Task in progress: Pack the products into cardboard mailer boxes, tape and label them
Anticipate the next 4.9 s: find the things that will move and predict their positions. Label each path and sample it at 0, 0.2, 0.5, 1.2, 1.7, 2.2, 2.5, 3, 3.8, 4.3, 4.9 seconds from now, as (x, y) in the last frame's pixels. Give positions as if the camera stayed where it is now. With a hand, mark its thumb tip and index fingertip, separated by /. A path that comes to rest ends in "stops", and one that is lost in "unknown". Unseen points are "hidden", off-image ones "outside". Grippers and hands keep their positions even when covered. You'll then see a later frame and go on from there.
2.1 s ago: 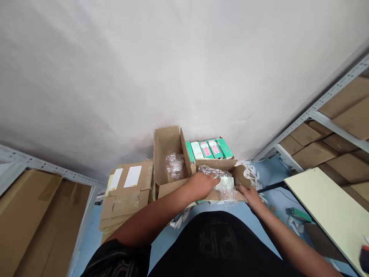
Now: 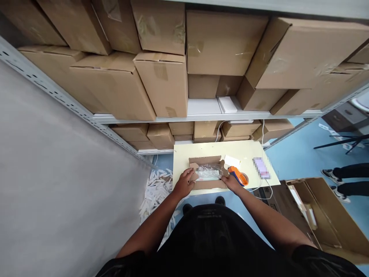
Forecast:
orange and blue tape dispenser: (239, 176) (239, 176) (239, 176) (239, 176) (239, 176) (239, 176) (239, 176) (239, 176) (239, 177) (241, 170) (208, 167)
clear bubble wrap piece: (208, 172) (208, 172) (208, 172) (214, 170) (211, 167) (209, 162) (209, 162) (209, 162) hidden hidden hidden
left hand: (193, 181)/(195, 170) (195, 179)/(196, 168) (196, 180)/(197, 169) (210, 175)/(213, 169) (211, 174)/(212, 168) (196, 178)/(199, 173) (194, 168)/(192, 159) (195, 162)/(196, 162) (198, 169)/(202, 168) (199, 166)/(202, 167) (195, 165)/(199, 168)
right hand: (220, 177)/(220, 179) (227, 180)/(221, 171) (227, 185)/(220, 166) (226, 183)/(220, 165) (222, 182)/(215, 169) (223, 182)/(215, 172) (219, 175)/(216, 174) (215, 167)/(219, 165) (238, 182)/(239, 177) (243, 171)/(243, 176) (209, 166)/(214, 168)

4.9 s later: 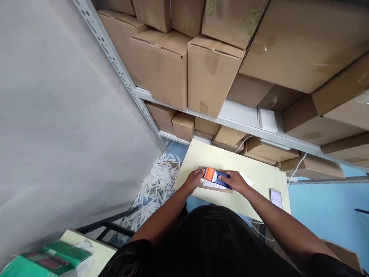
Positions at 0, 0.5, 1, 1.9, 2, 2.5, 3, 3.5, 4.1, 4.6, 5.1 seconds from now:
small cardboard mailer box: (215, 182) (215, 182) (215, 181) (216, 179) (216, 178) (215, 176) (214, 176) (213, 176) (215, 179) (217, 175) (226, 177)
orange and blue tape dispenser: (216, 177) (215, 178) (218, 178) (221, 177) (228, 176) (250, 184) (247, 197) (247, 192) (249, 193) (246, 191) (259, 199)
right hand: (219, 177)/(223, 181) (216, 176)/(221, 181) (219, 176)/(227, 180) (219, 175)/(225, 178) (226, 176)/(233, 180) (246, 184)/(256, 188) (242, 187)/(248, 196) (246, 198)/(245, 195) (226, 191)/(227, 191) (242, 192)/(245, 192) (259, 207)/(258, 207)

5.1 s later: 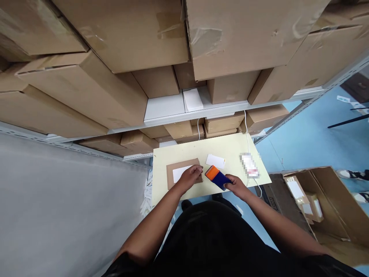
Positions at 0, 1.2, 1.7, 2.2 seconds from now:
orange and blue tape dispenser: (219, 178) (221, 204) hidden hidden
left hand: (201, 169)/(203, 170) (208, 168)/(206, 165) (204, 170)/(203, 167) (185, 167)/(181, 161)
right hand: (224, 184)/(224, 184) (224, 191)/(219, 200) unknown

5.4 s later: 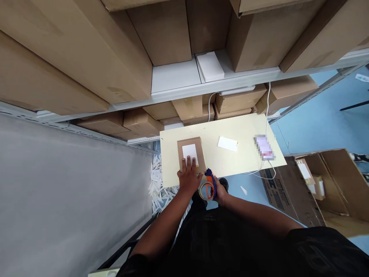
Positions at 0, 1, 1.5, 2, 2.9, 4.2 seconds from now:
small cardboard mailer box: (191, 156) (185, 159) (186, 160) (184, 156) (184, 157) (183, 160)
orange and blue tape dispenser: (208, 186) (208, 165) (208, 155) (208, 186) (237, 174) (199, 91)
left hand: (201, 172)/(194, 158) (201, 170)/(193, 153) (198, 177)/(195, 156) (200, 171)/(193, 153) (200, 170)/(192, 153) (178, 173)/(177, 160)

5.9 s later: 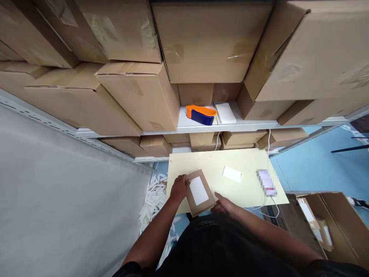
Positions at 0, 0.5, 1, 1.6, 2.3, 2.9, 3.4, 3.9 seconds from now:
small cardboard mailer box: (199, 192) (202, 185) (204, 178) (202, 178) (202, 178) (201, 178) (200, 175) (200, 175)
left hand: (188, 181)/(186, 177) (185, 177)/(186, 187) (190, 168)/(189, 171) (190, 182)/(188, 180) (190, 179)/(189, 182) (187, 180)/(189, 184) (228, 187)/(227, 188) (243, 179)/(239, 175)
right hand: (216, 190)/(213, 204) (216, 170)/(216, 178) (217, 164)/(217, 170) (218, 180)/(220, 179) (217, 182)/(220, 180) (218, 182)/(219, 182) (234, 192)/(235, 194) (248, 198)/(247, 200)

